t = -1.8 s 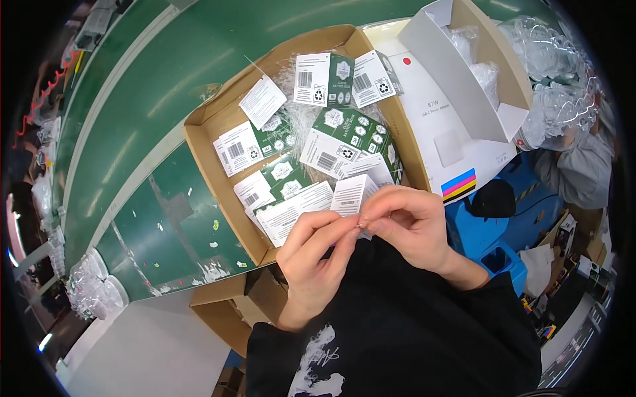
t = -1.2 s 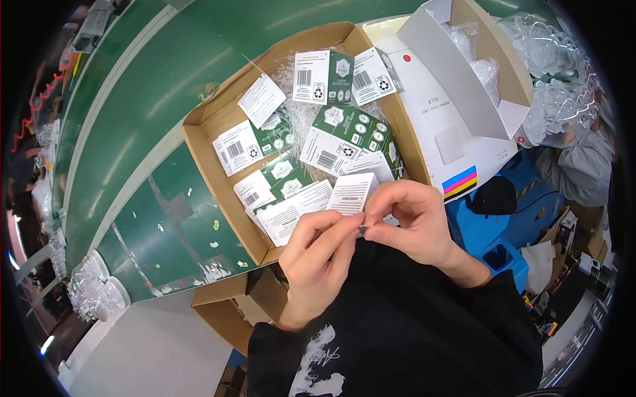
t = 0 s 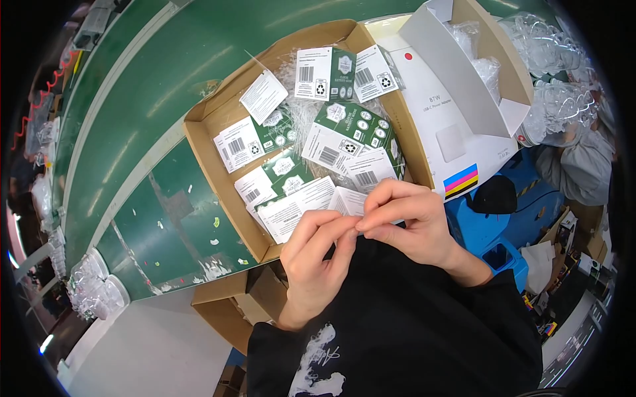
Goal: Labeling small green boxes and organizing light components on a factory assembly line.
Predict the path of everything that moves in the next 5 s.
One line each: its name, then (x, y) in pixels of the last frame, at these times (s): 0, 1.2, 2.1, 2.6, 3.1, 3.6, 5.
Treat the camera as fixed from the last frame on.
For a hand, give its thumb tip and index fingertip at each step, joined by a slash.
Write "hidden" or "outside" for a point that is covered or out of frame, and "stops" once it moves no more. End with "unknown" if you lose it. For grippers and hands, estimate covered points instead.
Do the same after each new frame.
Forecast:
folded green and white tag: (350, 202) (352, 206) (355, 206) (359, 204) (380, 154) (290, 67) (290, 67)
left hand: (353, 226)/(351, 217) (353, 229)/(353, 222) (351, 233)/(352, 227) (359, 239)/(356, 231) (354, 297)/(356, 288) (284, 210)/(289, 207) (227, 170)/(220, 168)
right hand: (365, 235)/(361, 224) (368, 233)/(364, 224) (370, 232)/(370, 221) (372, 237)/(371, 227) (433, 108)/(424, 100) (418, 83)/(404, 62) (530, 159)/(528, 158)

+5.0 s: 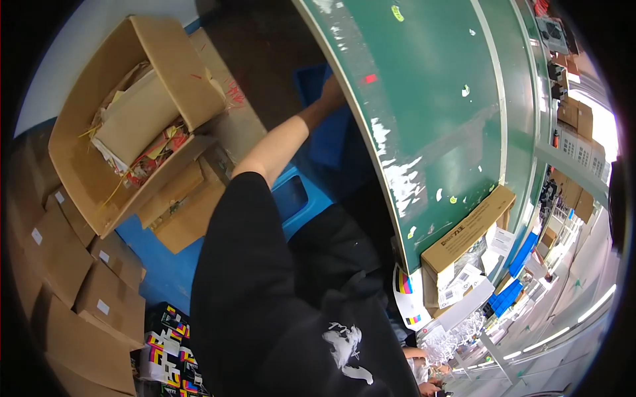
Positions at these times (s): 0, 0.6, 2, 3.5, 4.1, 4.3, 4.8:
blue plastic bin: (320, 114) (329, 100) (289, 115) (462, 124) (486, 137) (523, 207) (523, 207)
folded green and white tag: (451, 295) (451, 295) (451, 295) (451, 295) (451, 295) (451, 295) (437, 277)
left hand: (360, 80)/(362, 70) (372, 121)/(371, 114) (284, 93)/(297, 93) (389, 130)/(407, 142) (410, 187)/(431, 171) (454, 270)/(492, 243) (491, 234)/(499, 250)
right hand: (412, 336)/(410, 335) (390, 330)/(388, 329) (418, 304)/(415, 302) (325, 275)/(319, 279) (386, 336)/(388, 324) (444, 313)/(465, 304) (437, 286)/(462, 280)

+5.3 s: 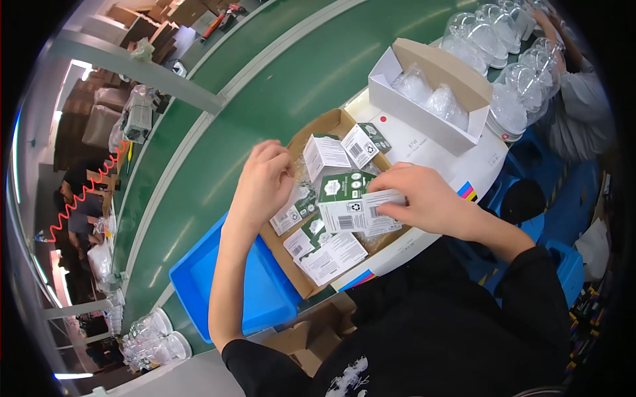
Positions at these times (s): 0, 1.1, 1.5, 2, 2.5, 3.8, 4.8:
folded green and white tag: (326, 156) (320, 155) (318, 155) (239, 171) (208, 273) hidden hidden
folded green and white tag: hidden hidden hidden (291, 177) (308, 156) (221, 262) (221, 262)
folded green and white tag: (365, 143) (365, 143) (365, 143) (365, 143) (365, 143) (365, 143) (223, 181)
folded green and white tag: (344, 201) (291, 239) (310, 236) (188, 317) hidden hidden hidden
folded green and white tag: (384, 203) (236, 250) stops
left hand: (285, 175)/(288, 171) (222, 299)/(201, 281) (315, 243)/(313, 209) (212, 327)/(207, 325) (228, 306)/(222, 298) (229, 318)/(229, 304) (293, 268)/(285, 252)
right hand: (388, 210)/(379, 192) (264, 219)/(244, 204) (345, 175)/(313, 143) (245, 150)/(224, 145) (324, 202)/(310, 185) (269, 227)/(252, 220) (248, 231)/(174, 200)

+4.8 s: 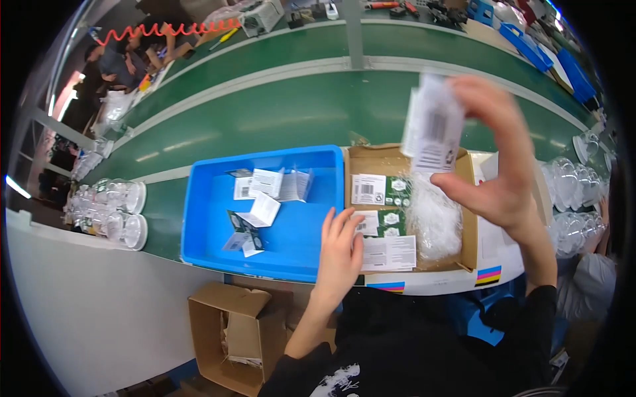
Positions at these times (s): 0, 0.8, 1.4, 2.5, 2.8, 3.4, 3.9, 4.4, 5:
folded green and white tag: (433, 124) (280, 179) stops
left hand: (354, 237)/(360, 218) (373, 245)/(378, 232) (379, 243)/(376, 237) (376, 171)/(391, 169) (384, 180)/(384, 167) (386, 182)/(387, 172) (393, 189)/(391, 184) (396, 194)/(394, 191) (391, 193)/(390, 176)
right hand: (442, 176)/(452, 101) (438, 216)/(438, 198) (449, 215)/(450, 212) (410, 172)/(404, 168) (417, 173)/(412, 176) (409, 170)/(404, 171) (418, 174)/(413, 172) (403, 191)/(401, 186) (410, 179)/(412, 175)

